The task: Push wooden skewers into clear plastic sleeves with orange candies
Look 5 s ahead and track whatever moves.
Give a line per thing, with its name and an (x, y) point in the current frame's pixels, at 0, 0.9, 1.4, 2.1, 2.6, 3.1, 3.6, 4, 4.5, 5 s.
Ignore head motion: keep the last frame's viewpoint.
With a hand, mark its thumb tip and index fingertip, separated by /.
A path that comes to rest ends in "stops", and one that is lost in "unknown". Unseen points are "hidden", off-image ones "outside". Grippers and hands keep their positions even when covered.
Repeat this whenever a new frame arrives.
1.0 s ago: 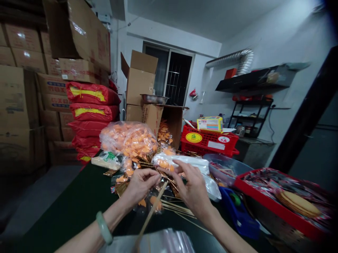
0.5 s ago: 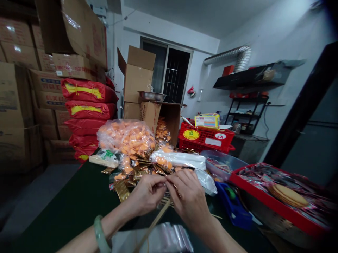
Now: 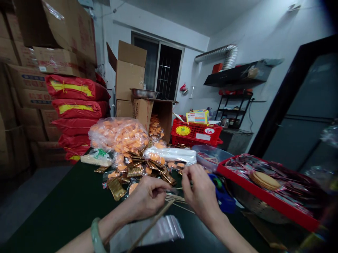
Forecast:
clear plastic sleeve with wooden skewers: (153, 223) (145, 243) (161, 225) (180, 226) (176, 228) (175, 236) (165, 234) (165, 242) (174, 244) (197, 230)
left hand: (163, 195)/(173, 197) (168, 211)/(173, 218) (167, 195)/(172, 194) (182, 191)/(184, 199) (180, 194)/(182, 197) (176, 197)/(180, 207) (180, 204)/(181, 206) (182, 209)/(186, 194) (175, 177)/(172, 169) (194, 200)/(183, 215)
right hand: (186, 174)/(183, 179) (184, 199)/(181, 209) (214, 201)/(220, 213) (200, 203)/(191, 194) (190, 199)/(190, 199) (194, 207)/(186, 210) (196, 222)/(181, 214) (209, 223)/(191, 197) (196, 213)/(204, 234) (203, 209)/(204, 220)

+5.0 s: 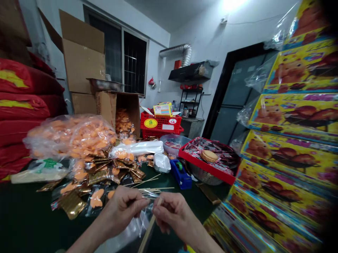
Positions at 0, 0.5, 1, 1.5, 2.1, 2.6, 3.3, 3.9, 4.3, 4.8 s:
clear plastic sleeve with wooden skewers: (149, 231) (171, 134) hidden hidden hidden hidden hidden hidden hidden hidden
bunch of wooden skewers: hidden hidden hidden (138, 190) (138, 179) (154, 172) (164, 169) (176, 175) (178, 180) (175, 179)
right hand: (154, 206)/(157, 215) (172, 137)/(172, 137) (153, 177)/(151, 176) (151, 188)/(150, 190) (150, 179)/(149, 181) (156, 168)/(160, 169) (161, 174)/(162, 179) (173, 185)/(171, 189) (171, 189)/(168, 185) (177, 169)/(180, 150)

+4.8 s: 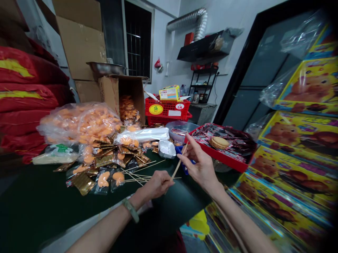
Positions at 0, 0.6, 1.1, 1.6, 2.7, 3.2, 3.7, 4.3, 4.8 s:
bunch of wooden skewers: (178, 164) (172, 173) (175, 177) (152, 190) (163, 190) (164, 190) (159, 188) (140, 190) (166, 162)
clear plastic sleeve: hidden hidden hidden hidden hidden hidden (120, 213) (133, 198) (165, 164)
left hand: (174, 183)/(170, 191) (170, 180)/(169, 189) (164, 182)/(164, 184) unknown
right hand: (180, 155)/(185, 135) (178, 160)/(183, 152) (180, 166)/(182, 174) (161, 179)/(160, 184) (170, 182)/(169, 186) (172, 182)/(172, 188) (166, 178)/(167, 182) (148, 177)/(146, 186) (172, 150)/(174, 155)

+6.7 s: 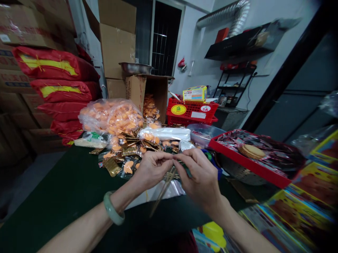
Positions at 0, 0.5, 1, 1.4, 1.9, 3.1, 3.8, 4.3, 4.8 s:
bunch of wooden skewers: (164, 190) (157, 212) (165, 191) (165, 194) (165, 215) (163, 211) (166, 194) (197, 128) hidden
clear plastic sleeve: (163, 190) (154, 212) (163, 191) (164, 194) (160, 215) (159, 211) (163, 194) (197, 127) hidden
left hand: (175, 162)/(179, 167) (180, 174)/(184, 186) (175, 155)/(176, 158) (176, 162)/(178, 163) (168, 170)/(170, 170) (170, 180)/(173, 175) (170, 171)/(166, 184) (147, 168)/(142, 178) (144, 179)/(144, 185)
right hand: (178, 159)/(174, 158) (204, 164)/(202, 169) (215, 220)/(209, 218) (176, 176)/(177, 172) (178, 177)/(176, 175) (177, 182)/(177, 178) (172, 181)/(174, 189) (199, 125)/(198, 127) (164, 167)/(165, 161)

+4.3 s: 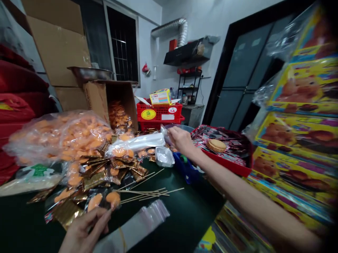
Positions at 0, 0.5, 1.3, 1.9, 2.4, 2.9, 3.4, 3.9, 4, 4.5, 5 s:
bunch of wooden skewers: hidden (141, 197) (144, 180) (150, 168) (177, 181) (202, 187) (172, 200) (181, 201) (181, 201) (174, 206) (175, 205)
left hand: (113, 215)/(108, 231) (113, 229)/(115, 237) (127, 213)/(129, 220) (150, 170)/(152, 170) (179, 180)/(177, 187) (156, 177)/(156, 175) (143, 236)/(150, 237) (145, 231)/(145, 235) (141, 233)/(143, 237) (123, 233)/(131, 234) (138, 235)/(146, 230)
right hand: (169, 135)/(169, 137) (142, 192)/(142, 182) (155, 175)/(155, 177) (153, 170)/(154, 175) (180, 174)/(179, 175) (206, 177)/(206, 181) (178, 189)/(182, 196) (187, 188)/(191, 196) (188, 188)/(192, 195) (179, 194)/(182, 198) (181, 194)/(184, 197)

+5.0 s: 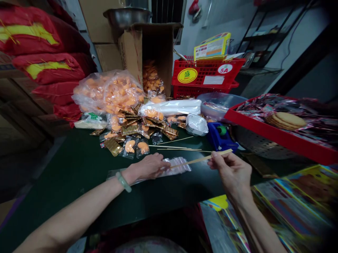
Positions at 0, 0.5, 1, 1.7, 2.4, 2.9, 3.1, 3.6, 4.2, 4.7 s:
bunch of wooden skewers: (200, 160) (208, 156) (212, 157) (206, 151) (207, 156) (177, 165) (177, 165) (233, 145) (148, 145) (133, 181)
clear plastic sleeve: hidden hidden hidden (162, 170) (163, 172) (159, 174) (168, 169) (229, 148) (146, 147) (128, 183)
left hand: (160, 170)/(167, 169) (162, 172)/(175, 168) (170, 168)/(169, 171) (166, 162)/(162, 169) (164, 162)/(163, 172) (172, 164)/(167, 171) (170, 170)/(170, 161) (161, 176)/(159, 168) (165, 122)/(165, 127) (151, 126)/(157, 128)
right hand: (211, 152)/(212, 156) (220, 149)/(221, 155) (223, 150)/(224, 156) (218, 144)/(218, 149) (216, 148)/(216, 154) (185, 160)/(183, 164) (183, 159)/(182, 164) (243, 135)/(246, 140) (165, 115)/(157, 107) (166, 108)/(156, 103)

